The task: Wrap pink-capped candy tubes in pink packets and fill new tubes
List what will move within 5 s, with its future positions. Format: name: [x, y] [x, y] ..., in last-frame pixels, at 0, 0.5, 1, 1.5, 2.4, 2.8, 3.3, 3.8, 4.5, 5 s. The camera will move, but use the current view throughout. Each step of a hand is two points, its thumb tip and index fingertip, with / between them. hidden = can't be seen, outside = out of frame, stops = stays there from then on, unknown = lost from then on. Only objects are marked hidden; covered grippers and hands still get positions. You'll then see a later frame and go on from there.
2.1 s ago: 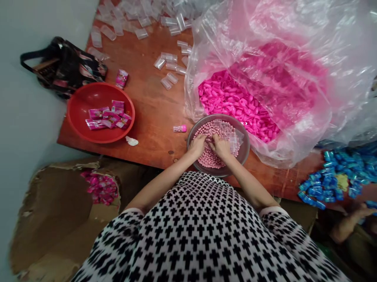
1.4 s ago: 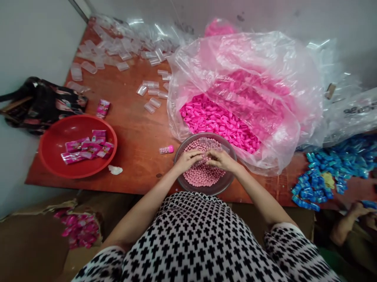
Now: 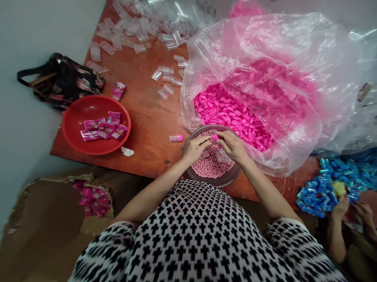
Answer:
clear candy tube: [209, 139] [208, 146] [208, 145] [209, 147] [186, 141] [197, 151] [197, 153] [197, 149] [173, 137] [167, 131]
pink plastic cap: [215, 138] [213, 144] [213, 143] [215, 147] [195, 141] [202, 150] [202, 151] [202, 148] [179, 135] [171, 126]
left hand: [211, 142]/[214, 137] [210, 147]/[213, 144] [210, 146]/[214, 143] [209, 148]/[212, 144] [188, 142]/[191, 139] [195, 150]/[199, 147] [192, 152]/[198, 149] [191, 148]/[197, 144] [175, 135]/[177, 133] [196, 151]/[198, 144]
right hand: [217, 141]/[213, 135] [213, 149]/[211, 146] [211, 148]/[210, 145] [219, 146]/[216, 141] [214, 140]/[210, 138] [199, 150]/[194, 150] [198, 147]/[192, 150] [199, 144]/[192, 147] [210, 159]/[208, 153] [203, 155]/[202, 152]

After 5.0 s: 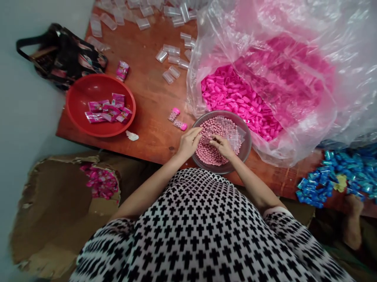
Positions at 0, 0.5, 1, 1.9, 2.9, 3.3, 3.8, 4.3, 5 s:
clear candy tube: [209, 139] [215, 137] [208, 132] [210, 133] [213, 130] [216, 132] [216, 133] [216, 135] [208, 134]
pink plastic cap: hidden hidden hidden [265, 115] [226, 131] [233, 127] [231, 129] [222, 134] [217, 136]
left hand: [202, 135]/[205, 129] [218, 138]/[218, 133] [219, 129]/[218, 127] [219, 128]/[218, 126] [219, 124]/[220, 125] [219, 131]/[219, 128] [220, 134]/[222, 129] [216, 135]/[221, 132] [211, 136]/[213, 131]
right hand: [208, 141]/[207, 138] [221, 140]/[218, 138] [257, 125]/[254, 124] [262, 113]/[265, 112] [233, 131]/[227, 127] [231, 131]/[233, 128] [230, 132]/[233, 124] [223, 139]/[218, 132] [229, 141]/[227, 132]

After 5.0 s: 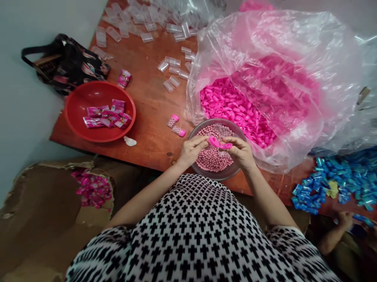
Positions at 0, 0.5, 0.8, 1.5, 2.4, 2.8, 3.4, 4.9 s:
clear candy tube: [207, 141] [204, 150] [180, 129] [179, 124] stops
pink plastic cap: [215, 143] [210, 150] [186, 126] [184, 122] stops
clear candy tube: hidden hidden hidden hidden [213, 138] [219, 145] stops
left hand: [210, 144]/[212, 139] [205, 150]/[211, 147] [182, 127]/[184, 125] [221, 132]/[223, 136] [210, 139]/[214, 132] [216, 146]/[217, 140] [216, 148]/[217, 145] [220, 146]/[222, 143]
right hand: [227, 148]/[225, 139] [211, 147]/[207, 149] [217, 134]/[217, 129] [230, 142]/[231, 141] [212, 140]/[215, 143] [222, 149]/[220, 141] [220, 155]/[221, 153] [224, 149]/[225, 147]

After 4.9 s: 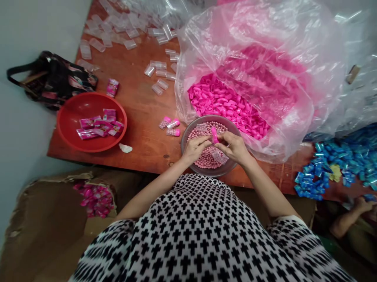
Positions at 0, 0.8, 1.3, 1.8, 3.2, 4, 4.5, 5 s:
clear candy tube: [209, 140] [203, 142] [199, 142] [166, 129] [162, 128] stops
pink plastic cap: [214, 138] [208, 140] [202, 137] [169, 124] [163, 122] stops
clear candy tube: hidden hidden hidden [208, 133] [211, 142] [208, 138] [209, 138] [217, 137]
pink plastic cap: hidden hidden hidden hidden hidden hidden [242, 120] [230, 134]
left hand: [211, 142]/[214, 138] [203, 142]/[205, 141] [200, 139]/[202, 136] [168, 126]/[168, 123] [211, 143]/[211, 140] [213, 138]/[212, 136] [213, 137]/[213, 134] [220, 138]/[222, 133]
right hand: [215, 144]/[216, 142] [207, 147]/[203, 134] [198, 147]/[201, 131] [207, 133]/[208, 126] [211, 147]/[213, 146] [244, 127]/[241, 126] [239, 122]/[238, 121] [231, 139]/[231, 131]

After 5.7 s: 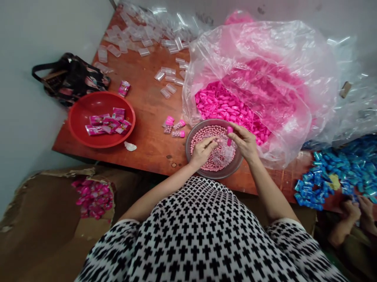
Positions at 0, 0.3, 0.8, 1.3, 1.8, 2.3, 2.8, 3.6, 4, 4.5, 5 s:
clear candy tube: [214, 142] [212, 141] [213, 146] [216, 144] [210, 143] [201, 150] [177, 125] stops
pink plastic cap: [230, 131] [218, 139] [219, 146] [221, 143] [217, 144] [206, 149] [183, 124] stops
clear candy tube: hidden hidden hidden hidden hidden hidden hidden [210, 143] [197, 137] [199, 140] [200, 140]
left hand: [217, 143]/[220, 138] [214, 142]/[216, 138] [215, 146]/[219, 144] [219, 144]/[223, 142] [213, 145]/[216, 141] [202, 145]/[205, 143] [190, 130]/[192, 126] unknown
right hand: [227, 135]/[229, 124] [216, 144]/[215, 137] [217, 150]/[217, 146] [220, 147]/[219, 143] [222, 143]/[218, 136] [203, 140]/[198, 143] [225, 137]/[224, 134] [218, 148]/[215, 144] [211, 146]/[214, 147] [212, 147]/[210, 148] [213, 154]/[215, 151]

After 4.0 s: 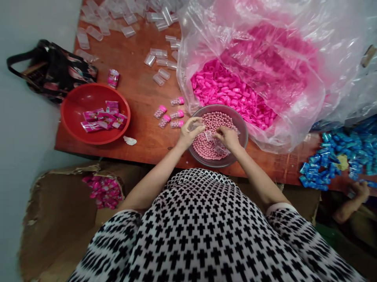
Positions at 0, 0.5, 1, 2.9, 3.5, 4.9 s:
clear candy tube: [196, 125] [198, 129] [199, 128] [198, 131] [206, 132] [212, 125]
left hand: [207, 129]/[204, 121] [208, 134]/[204, 128] [209, 136]/[204, 118] [200, 130]/[202, 123] [207, 132]/[207, 131] [218, 124]/[218, 123]
right hand: [212, 134]/[215, 134] [213, 135]/[211, 136] [215, 142]/[217, 139] [204, 135]/[203, 124] [208, 133]/[209, 127] [252, 105]/[255, 104]

